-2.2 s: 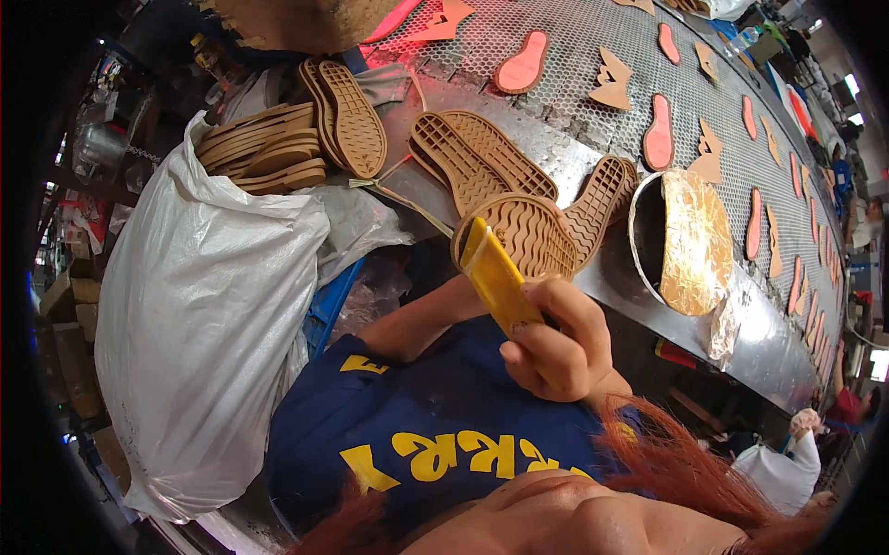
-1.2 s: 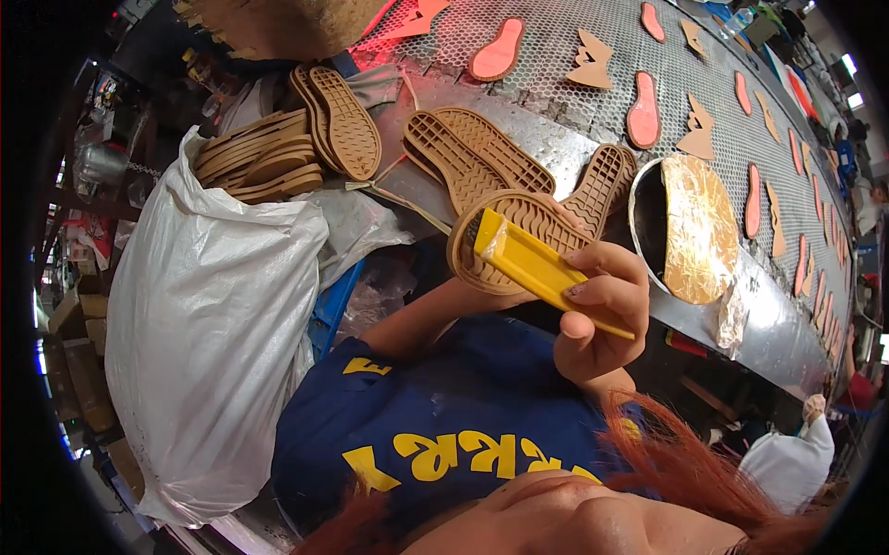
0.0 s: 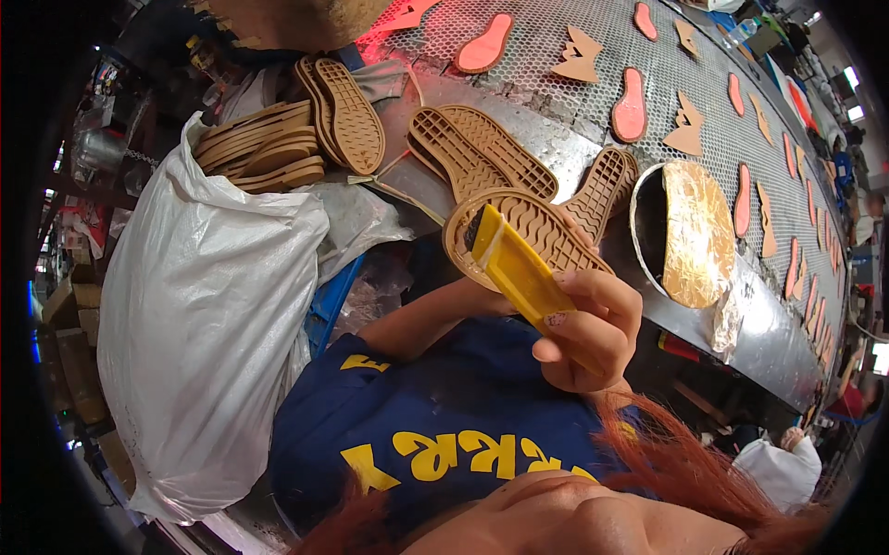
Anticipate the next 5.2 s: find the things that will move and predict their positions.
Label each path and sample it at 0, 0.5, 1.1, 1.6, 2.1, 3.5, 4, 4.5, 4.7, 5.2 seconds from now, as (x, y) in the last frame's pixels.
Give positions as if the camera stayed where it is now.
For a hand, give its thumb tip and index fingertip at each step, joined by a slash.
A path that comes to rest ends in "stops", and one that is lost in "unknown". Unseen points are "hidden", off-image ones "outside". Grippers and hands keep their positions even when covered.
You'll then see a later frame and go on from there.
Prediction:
yellow glue brush: (525, 275) (588, 243) (530, 266) (564, 205) (674, 236) (656, 240) (658, 245) (655, 240) (660, 243) (693, 225)
brown rubber shoe sole: (531, 247) (525, 227) (528, 223) (504, 227) (543, 208) outside stops
brown rubber shoe sole: (454, 157) (454, 157) (454, 157) (454, 157) (454, 157) (454, 157) (508, 184) (546, 167) (470, 102) (604, 236)
left hand: (534, 220)/(573, 227) (544, 253)/(564, 223) (497, 186)/(556, 210) (488, 185)/(544, 200) (526, 159)/(571, 165) (496, 228)/(465, 165) (453, 202)/(507, 167) (476, 165)/(488, 124) (466, 137)/(455, 118) (506, 204)/(555, 228)
right hand: (525, 355)/(558, 310) (608, 294)/(623, 278) (578, 269)/(576, 256) (591, 221)/(584, 204) (701, 271)/(699, 252) (668, 249)/(669, 243) (667, 252)/(669, 245) (661, 246)/(663, 240) (677, 247)/(675, 239) (714, 255)/(709, 243)

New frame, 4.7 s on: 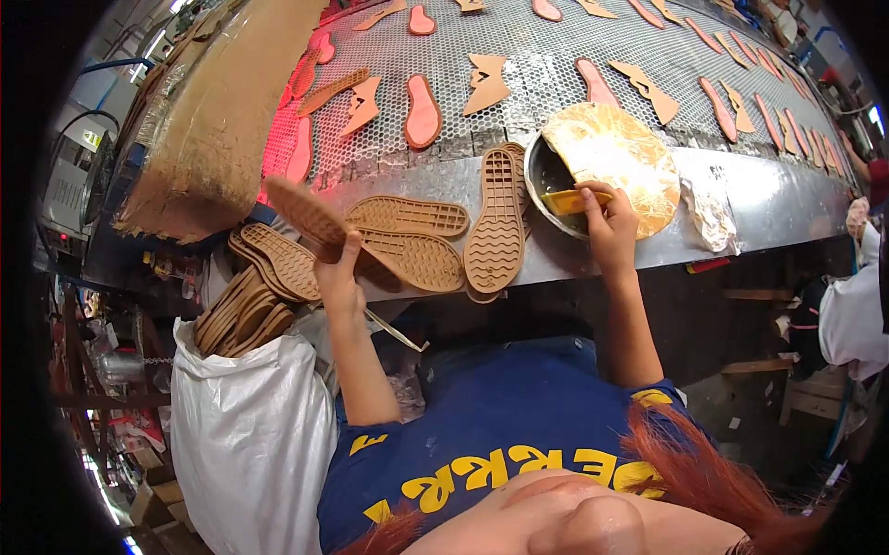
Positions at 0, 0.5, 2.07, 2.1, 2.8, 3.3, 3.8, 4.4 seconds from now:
yellow glue brush: (571, 201) (587, 162) (476, 268) (476, 269) (483, 310) (491, 304) (494, 296) (568, 179)
brown rubber shoe sole: (314, 222) (445, 256) (486, 248) (487, 249) (466, 234) (469, 243) (497, 261) (401, 239)
left hand: (355, 235)/(343, 224) (407, 266)/(461, 257) (416, 256)/(484, 244) (415, 256)/(482, 243) (401, 235)/(466, 215) (395, 231)/(463, 212) (410, 229)/(495, 222) (392, 266)/(410, 226)
right hand: (587, 193)/(582, 187) (626, 172)/(614, 165) (507, 291)/(507, 276) (506, 292)/(506, 276) (514, 325)/(508, 310) (535, 282)/(529, 283) (517, 257)/(504, 251) (595, 179)/(589, 172)

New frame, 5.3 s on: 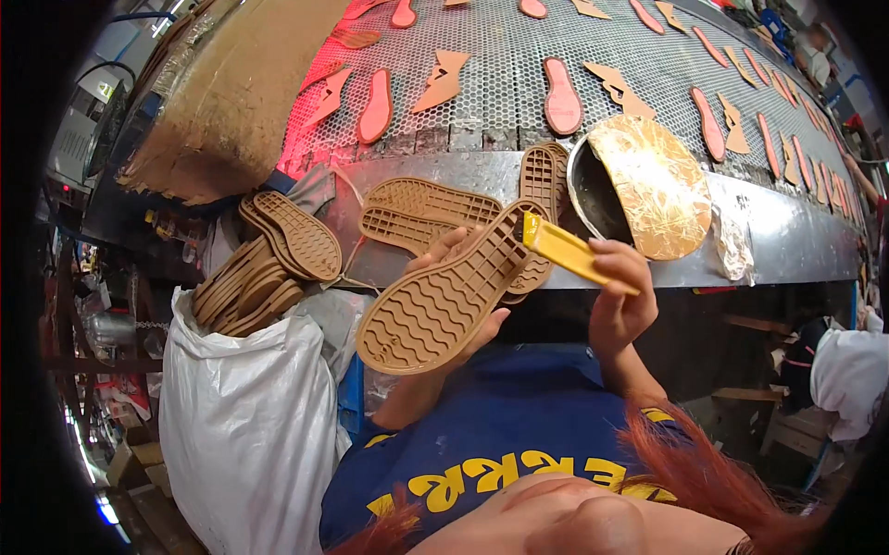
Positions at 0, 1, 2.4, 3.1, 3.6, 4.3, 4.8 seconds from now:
yellow glue brush: (572, 253) (452, 314) (493, 232) (468, 299) (507, 344) (654, 229) (617, 209)
brown rubber shoe sole: (456, 294) (456, 272) (454, 277) (469, 289) (469, 283) (359, 31) (359, 31)
brown rubber shoe sole: (414, 233) (414, 233) (414, 233) (414, 233) (414, 233) (414, 233) (428, 248)
left hand: (503, 318)/(440, 250) (467, 275)/(461, 209) (400, 250)/(479, 228) (422, 239)/(494, 233) (427, 237)/(491, 222) (431, 162)/(394, 137) (405, 211)/(366, 189)
right hand: (614, 277)/(606, 252) (474, 390)/(485, 330) (527, 264)/(531, 250) (512, 310)/(499, 301) (547, 318)/(539, 313) (687, 243)/(685, 230) (622, 212)/(620, 203)

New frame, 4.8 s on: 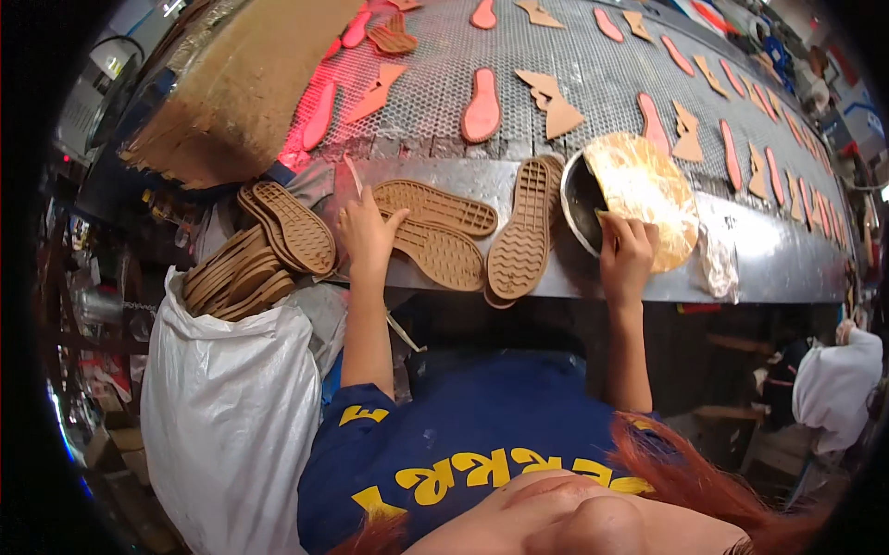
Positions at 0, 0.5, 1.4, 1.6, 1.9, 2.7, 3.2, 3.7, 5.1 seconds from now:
yellow glue brush: (607, 222) (596, 221) (611, 230) (613, 229) (618, 227) (633, 232) (640, 235) stops
brown rubber shoe sole: (424, 247) (448, 244) (399, 214) (401, 195) (459, 228) (555, 286) (570, 286) (489, 206) (440, 205)
left hand: (402, 211)/(366, 187) (406, 225)/(384, 206) (401, 260)/(415, 235) (434, 280)/(426, 221) (468, 288)/(480, 235) (552, 349)/(570, 313) (572, 344)/(588, 302) (517, 264)/(515, 217) (458, 224)/(464, 198)
right hand: (612, 225)/(611, 216) (609, 228)/(609, 219) (623, 231)/(621, 222) (629, 230)/(627, 220) (636, 224)/(631, 216) (645, 228)/(639, 220) (652, 233)/(647, 224) (656, 238)/(651, 227) (657, 241)/(653, 231)

